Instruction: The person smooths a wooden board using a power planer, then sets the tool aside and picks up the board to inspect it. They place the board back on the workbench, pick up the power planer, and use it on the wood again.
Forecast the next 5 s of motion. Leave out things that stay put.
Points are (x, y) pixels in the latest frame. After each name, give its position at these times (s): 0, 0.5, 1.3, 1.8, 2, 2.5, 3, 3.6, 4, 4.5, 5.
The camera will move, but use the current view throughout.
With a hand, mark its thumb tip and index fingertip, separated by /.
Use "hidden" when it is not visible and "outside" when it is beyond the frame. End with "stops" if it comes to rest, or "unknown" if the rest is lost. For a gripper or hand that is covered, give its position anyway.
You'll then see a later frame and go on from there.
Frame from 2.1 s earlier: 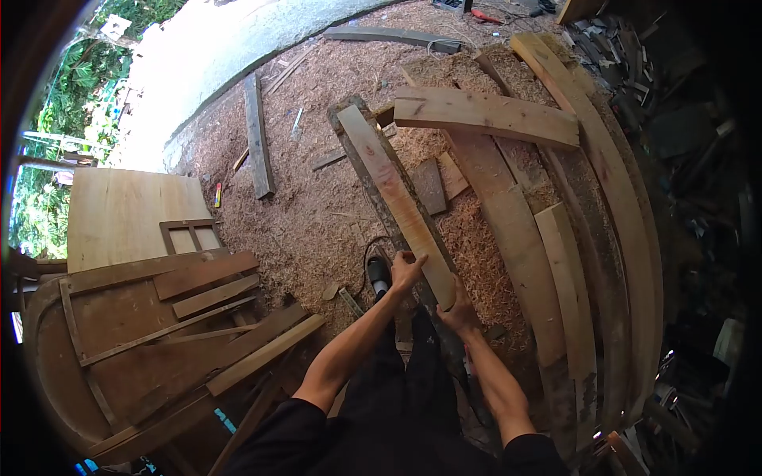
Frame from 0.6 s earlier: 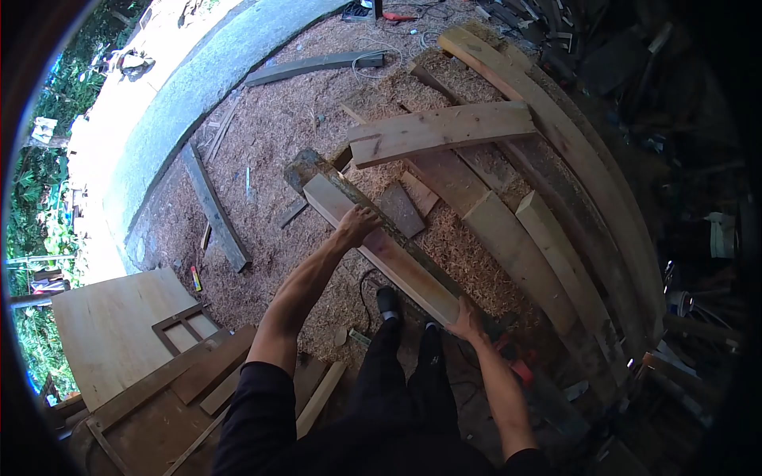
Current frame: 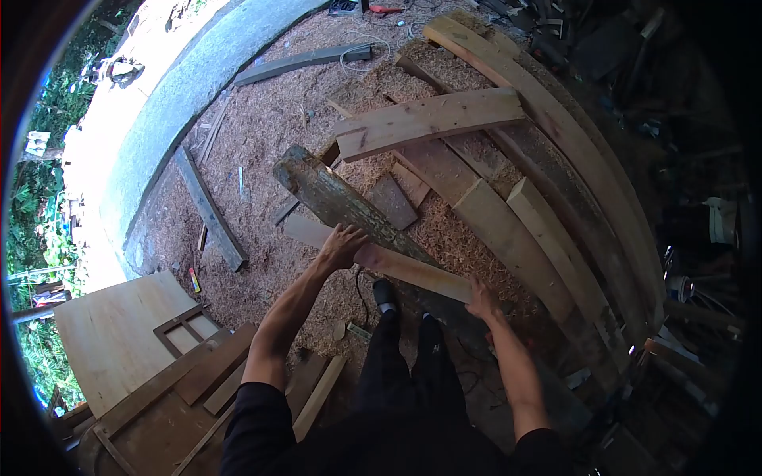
thick wooden board: (379, 259) (389, 260) (396, 249) (388, 261) (385, 266) (389, 258) (398, 241) (402, 243) (390, 249) (380, 251) (376, 240)
left hand: (349, 254)/(366, 238) (363, 247)/(383, 227) (366, 251)/(397, 212) (354, 261)/(388, 233) (351, 269)/(387, 242) (355, 261)/(385, 238) (380, 238)/(395, 222) (413, 234)/(384, 220) (391, 241)/(373, 249) (416, 276)/(369, 268) (413, 262)/(365, 259)
right hand: (469, 303)/(473, 279) (462, 320)/(467, 292) (454, 314)/(470, 281) (453, 324)/(455, 289) (453, 328)/(454, 290) (459, 328)/(456, 283) (460, 313)/(471, 283) (462, 314)/(468, 289) (456, 319)/(462, 296) (449, 333)/(451, 297) (442, 321)/(437, 292)

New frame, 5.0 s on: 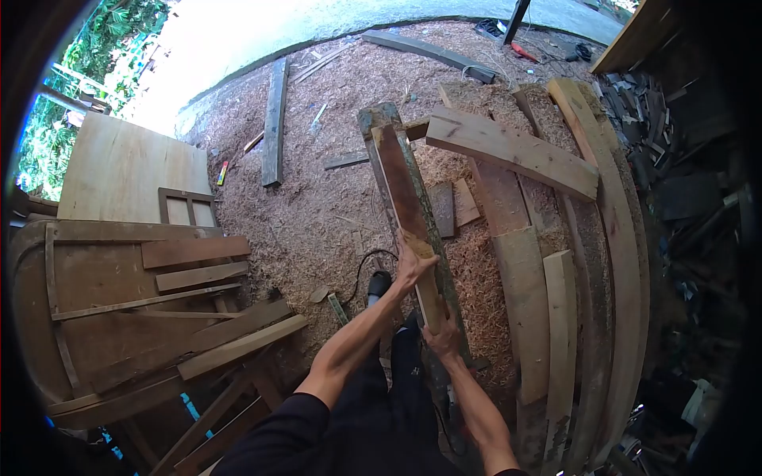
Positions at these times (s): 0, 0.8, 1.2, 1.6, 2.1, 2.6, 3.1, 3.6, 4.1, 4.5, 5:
thick wooden board: (412, 223) (410, 201) (412, 210) stops
left hand: (437, 257)/(395, 228) (437, 252)/(408, 213) (432, 286)/(420, 242) (402, 319)/(400, 295) (302, 378)/(302, 376) (327, 367)/(331, 362) (330, 402)/(331, 396) (332, 431)/(332, 425) (333, 426)/(332, 418) (329, 410)/(331, 413) (318, 381)/(320, 381)
right hand: (429, 327)/(442, 296) (424, 304)/(438, 271) (446, 330)/(441, 304) (431, 352)/(431, 336) (415, 432)/(414, 427) (461, 432)/(470, 428) (461, 420)/(474, 410) (461, 420)/(463, 418) (461, 427)/(460, 426) (460, 429)/(459, 428) (456, 412)/(455, 412)

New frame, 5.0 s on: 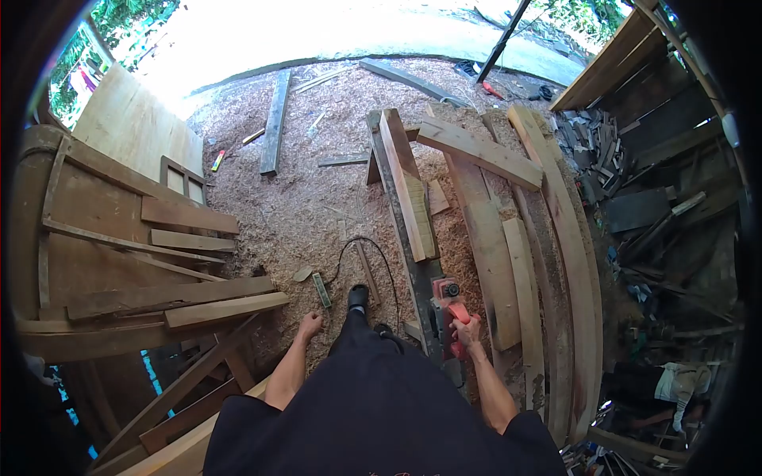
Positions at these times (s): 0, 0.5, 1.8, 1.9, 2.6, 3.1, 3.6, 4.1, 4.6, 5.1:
red power planer: (450, 314) (452, 314) (457, 324) (456, 325) (456, 320) (454, 317) (453, 314) (452, 305) (450, 294) (449, 287)
left hand: (321, 317)/(321, 320) (333, 309)/(333, 311) (338, 326)/(338, 327) (339, 324)/(339, 325) (338, 323)/(338, 323) (337, 322)/(338, 322) (337, 320)/(336, 321) (334, 318)/(334, 318) (336, 306)/(336, 307) (333, 313)/(333, 313)
right hand: (455, 321)/(453, 325) (456, 321)/(455, 325) (461, 324)/(459, 329) (460, 326)/(458, 331) (460, 324)/(458, 328) (459, 321)/(457, 327) (458, 319)/(457, 324) (459, 310)/(458, 317) (456, 299)/(455, 306) (454, 292)/(454, 299)

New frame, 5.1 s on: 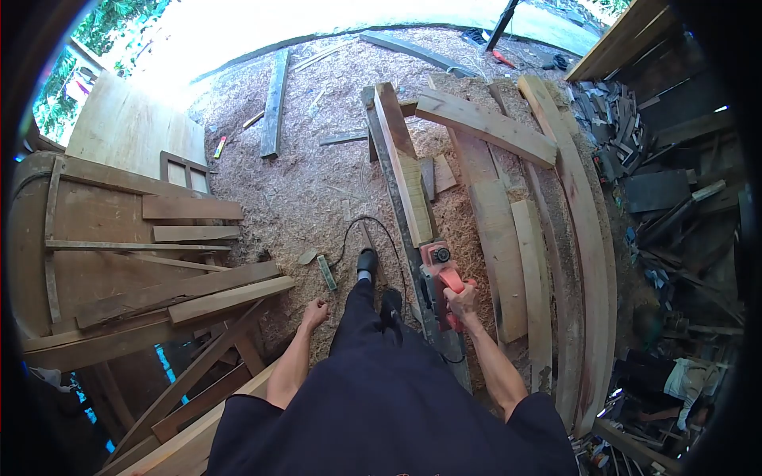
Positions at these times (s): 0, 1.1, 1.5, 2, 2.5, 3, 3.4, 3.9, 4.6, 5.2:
red power planer: (443, 282) (433, 248) (430, 235) (422, 211) (412, 183) (406, 167) (402, 152) (397, 133) (391, 114) (384, 91)
left hand: (326, 304)/(327, 305) (344, 262)/(345, 264) (351, 249)/(352, 251) (350, 229)/(351, 232) (343, 213)/(343, 217) (339, 206)/(339, 210) (337, 197)/(337, 202) (329, 183)/(329, 189) (317, 169)/(318, 175) (316, 155)/(316, 162)
right hand: (449, 288)/(449, 294) (440, 254)/(441, 261) (436, 238)/(437, 247) (430, 214)/(431, 222) (418, 187)/(420, 195) (413, 170)/(413, 177) (407, 153)/(410, 161) (403, 136)/(405, 142) (395, 111)/(398, 120) (388, 88)/(390, 96)

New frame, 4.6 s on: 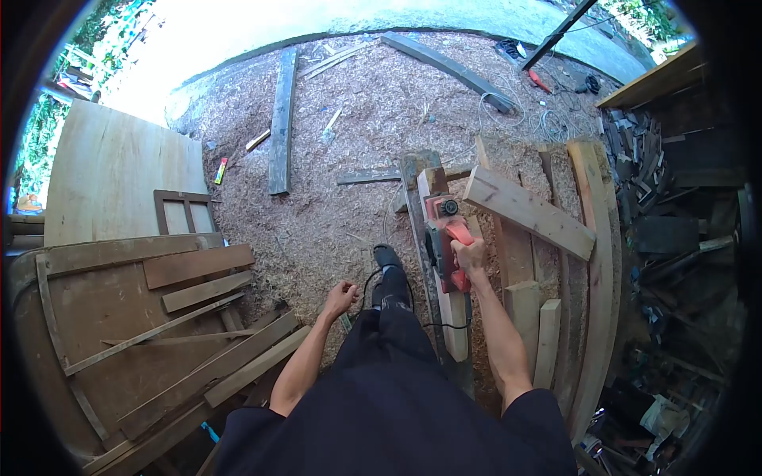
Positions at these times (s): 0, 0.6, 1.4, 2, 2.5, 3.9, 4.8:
red power planer: (449, 240) (443, 204) (432, 155) (466, 184) (452, 325) (442, 420) (458, 422)
left hand: (355, 286)/(355, 287) (353, 270)/(352, 273) (342, 262)/(342, 264) (338, 276)/(339, 276) (330, 327)/(331, 326) (341, 392)/(341, 390) (374, 399)/(368, 393)
right hand: (455, 241)/(455, 249) (450, 203)/(450, 214) (438, 149)/(438, 156) (476, 178)/(476, 186) (461, 318)/(458, 325) (444, 428)/(443, 429) (455, 430)/(455, 428)

